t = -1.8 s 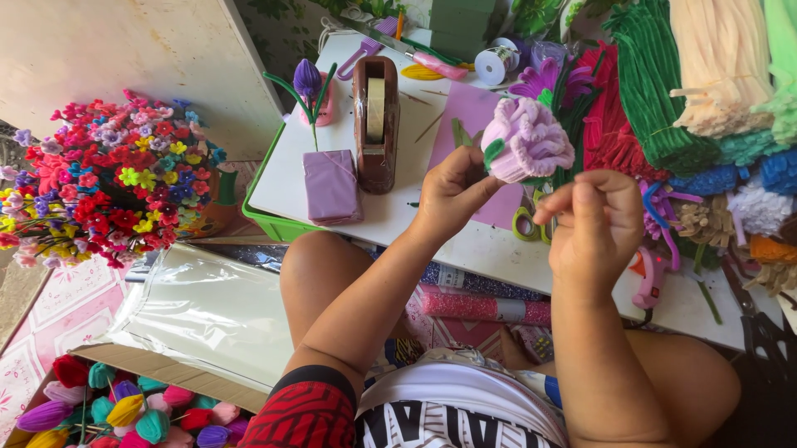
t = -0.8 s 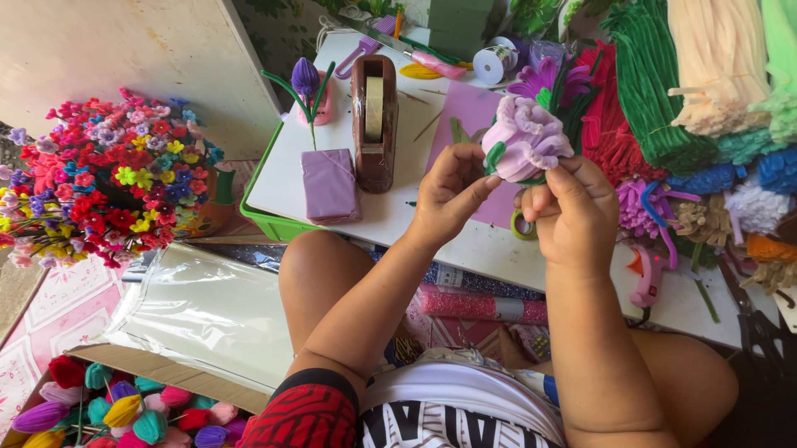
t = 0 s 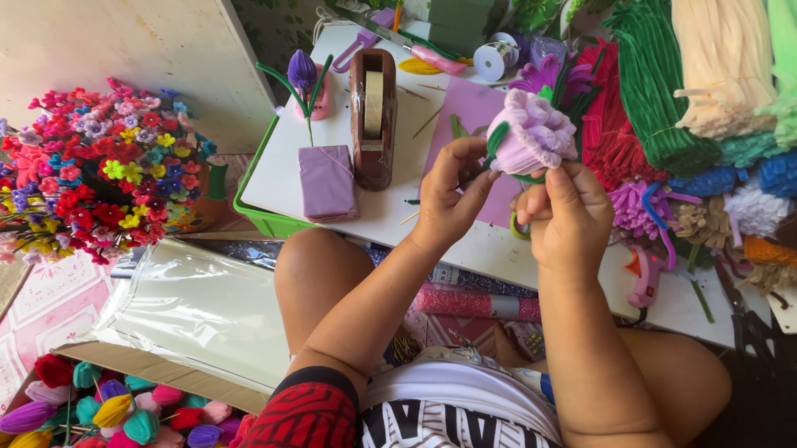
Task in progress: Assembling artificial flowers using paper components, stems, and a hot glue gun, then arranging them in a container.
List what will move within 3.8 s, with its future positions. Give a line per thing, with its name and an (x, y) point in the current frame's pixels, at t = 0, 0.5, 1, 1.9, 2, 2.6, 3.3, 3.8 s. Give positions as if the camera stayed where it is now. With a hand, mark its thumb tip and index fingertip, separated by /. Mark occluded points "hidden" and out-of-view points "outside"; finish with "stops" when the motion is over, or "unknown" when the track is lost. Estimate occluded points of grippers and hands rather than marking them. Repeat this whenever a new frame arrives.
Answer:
lilac pipe-cleaner rose on a stem: (529, 136) (530, 138) (549, 122) (520, 132) (523, 132) (514, 145) (497, 159) (493, 176)
left hand: (498, 169)/(486, 147) (496, 173)/(489, 156) (505, 161)/(503, 145) (485, 138)/(489, 137) (490, 143)/(490, 140) (485, 143)/(480, 152) (492, 191)/(502, 193) (497, 208)/(487, 225)
right hand: (559, 173)/(541, 173) (568, 173)/(573, 169) (520, 160)/(517, 160) (507, 178)/(512, 173) (508, 177)/(514, 172) (506, 189)/(504, 186) (512, 199)/(506, 197) (508, 216)/(503, 212)

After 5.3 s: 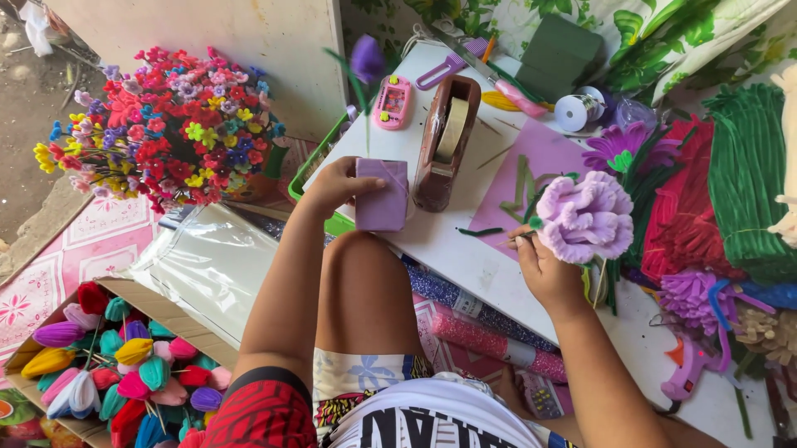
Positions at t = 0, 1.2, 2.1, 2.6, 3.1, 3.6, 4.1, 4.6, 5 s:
lilac pipe-cleaner rose on a stem: (583, 219) (720, 176) (674, 189) (636, 200) (599, 224) (582, 240) (588, 215) (551, 230) (547, 224)
purple-wrapped foam block with tulip: (381, 194) (500, 232) (490, 235) (488, 235) (484, 236) (487, 237) (491, 236) (483, 236) (482, 236)
left hand: (388, 184)/(366, 167) (488, 258)/(485, 200) (480, 261)/(478, 206) stops
right hand: (519, 237)/(510, 239) (549, 214)/(540, 216) (533, 219)/(525, 220) (519, 229)/(514, 228) (506, 233)/(501, 234) (499, 236)/(497, 238) (514, 234)/(525, 219) (514, 237)/(506, 212) (501, 233)/(506, 206)

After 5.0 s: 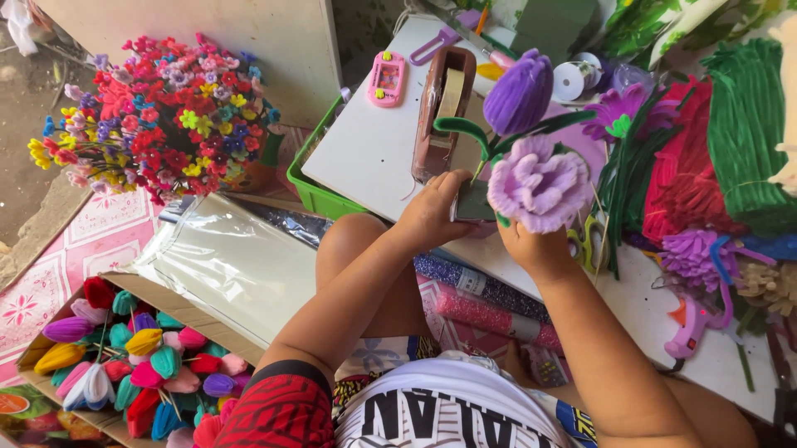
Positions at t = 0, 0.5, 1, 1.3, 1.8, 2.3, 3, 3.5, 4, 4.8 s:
lilac pipe-cleaner rose on a stem: (539, 185) (572, 147) (708, 170) (771, 199) outside (764, 215) (796, 180) (738, 136) (601, 169) (657, 179)
purple-wrapped foam block with tulip: (473, 203) (487, 206) (502, 208) (503, 209) (513, 189) (513, 189) (513, 189) (503, 194) (514, 211) (520, 195)
left hand: (474, 231)/(470, 175) (487, 230)/(476, 171) (490, 235)/(488, 178) (490, 247)/(477, 161) (554, 244)/(569, 241) (554, 241)/(562, 247) (475, 185)/(470, 181) (485, 183)/(461, 160) (521, 199)/(484, 171) (498, 220)/(498, 169)
right hand: (493, 198)/(496, 170) (511, 183)/(503, 179) (589, 182)/(576, 187) (708, 203)/(693, 198) (696, 208)/(679, 204) (647, 223)/(631, 235) (693, 183)/(698, 169) (633, 186)/(620, 169) (556, 220)/(542, 213) (567, 190)/(551, 186)

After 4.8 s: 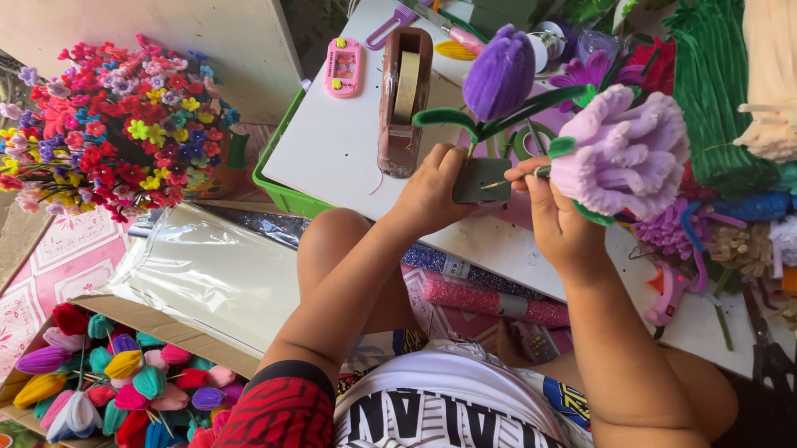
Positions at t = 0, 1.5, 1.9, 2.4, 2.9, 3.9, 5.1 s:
lilac pipe-cleaner rose on a stem: (619, 154) (532, 181) (520, 187) (519, 190) (516, 157) (502, 129) (508, 108)
purple-wrapped foam block with tulip: (482, 183) (467, 182) (462, 183) (462, 184) (466, 177) (462, 175) (679, 104)
left hand: (472, 207)/(467, 156) (470, 213)/(468, 157) (471, 212)/(470, 159) (469, 211)/(470, 159) (471, 200)/(464, 149) (460, 198)/(453, 143) (498, 207)/(495, 162)
right hand: (532, 173)/(517, 170) (500, 181)/(498, 172) (492, 185)/(494, 173) (490, 187)/(494, 175) (496, 189)/(504, 177) (471, 165)/(481, 152) (641, 173)/(687, 95)

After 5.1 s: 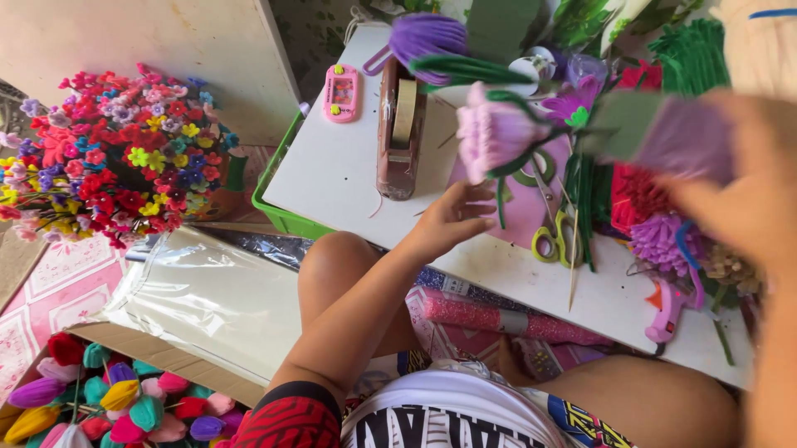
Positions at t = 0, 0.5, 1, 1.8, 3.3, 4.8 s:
lilac pipe-cleaner rose on a stem: (501, 132) hidden hidden (531, 141) (533, 137) (549, 151)
purple-wrapped foam block with tulip: (663, 134) hidden hidden (487, 185) (493, 191) (492, 193)
pink hot glue gun: (666, 310) (666, 310) (666, 310) (666, 310) (718, 356) (576, 221)
left hand: (494, 227)/(489, 183) (507, 219)/(504, 190) (507, 214)/(508, 183) (490, 207)/(475, 152) (489, 208)/(478, 153) (490, 221)/(475, 171)

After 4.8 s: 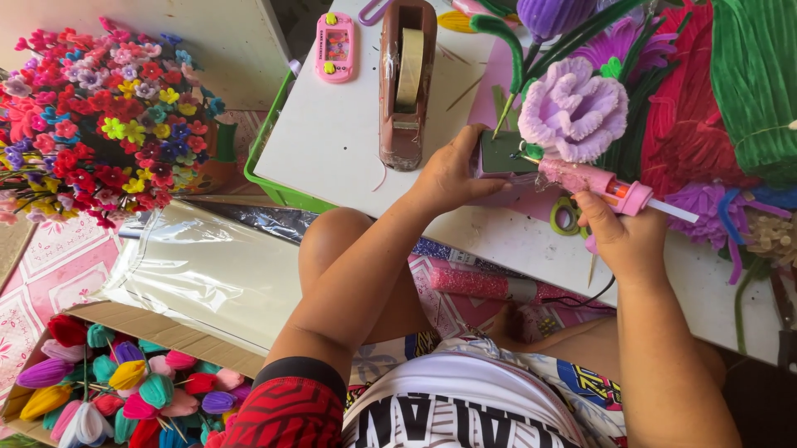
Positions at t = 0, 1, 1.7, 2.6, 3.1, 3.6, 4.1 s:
lilac pipe-cleaner rose on a stem: (573, 109) (576, 143) (559, 123) (510, 93) (502, 92) (527, 91) outside
purple-wrapped foam block with tulip: (506, 159) (504, 166) (498, 158) (485, 160) (479, 158) (483, 138) (494, 63)
pink hot glue gun: (600, 190) (635, 166) (676, 207) (656, 263) (678, 264) (687, 257) (687, 257)
left hand: (503, 191)/(487, 135) (501, 200)/(495, 140) (501, 187)/(490, 125) (488, 172)/(467, 115) (482, 175)/(463, 115) (486, 157)/(470, 91) (476, 152)/(458, 77)
right hand: (585, 197)/(590, 204) (597, 174)/(602, 191) (666, 211)/(631, 186) (662, 271)/(646, 261) (676, 268)/(682, 278) (489, 178)/(512, 143) (491, 94)/(522, 40)

